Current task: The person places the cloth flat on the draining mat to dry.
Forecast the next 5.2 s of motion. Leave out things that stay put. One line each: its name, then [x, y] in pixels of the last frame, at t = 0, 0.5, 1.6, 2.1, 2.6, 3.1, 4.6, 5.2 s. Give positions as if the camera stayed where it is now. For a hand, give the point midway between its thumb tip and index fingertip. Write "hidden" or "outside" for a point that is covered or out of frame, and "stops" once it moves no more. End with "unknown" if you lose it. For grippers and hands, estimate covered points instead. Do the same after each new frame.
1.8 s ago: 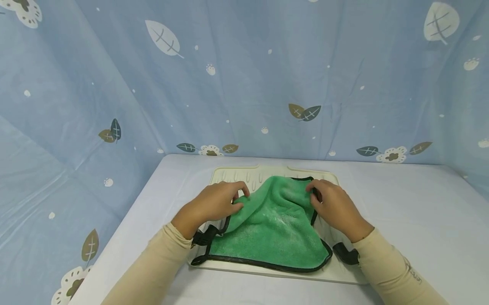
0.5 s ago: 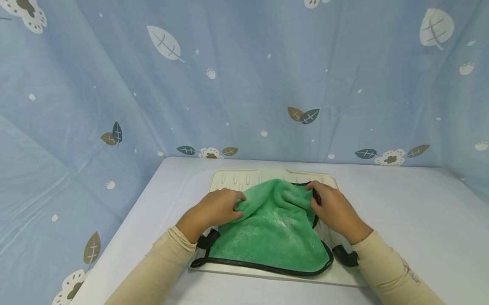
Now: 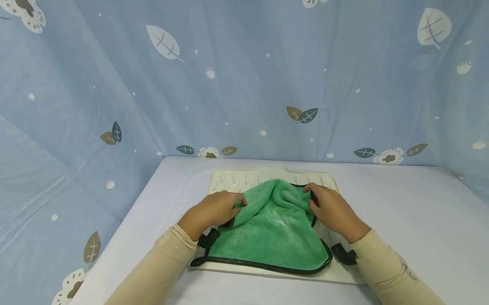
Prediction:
left hand: [242, 211] [245, 212] [240, 195] [241, 197] [240, 190] [236, 184] [234, 186] [230, 191]

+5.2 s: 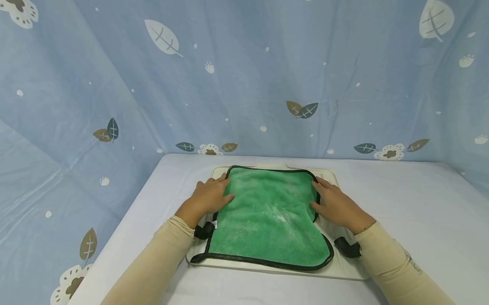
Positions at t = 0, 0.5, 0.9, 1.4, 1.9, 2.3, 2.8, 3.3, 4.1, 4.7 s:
right hand: [311, 194] [306, 197] [293, 211] [278, 232] [273, 254] [274, 264] [276, 264] [274, 266] [275, 258] [309, 203]

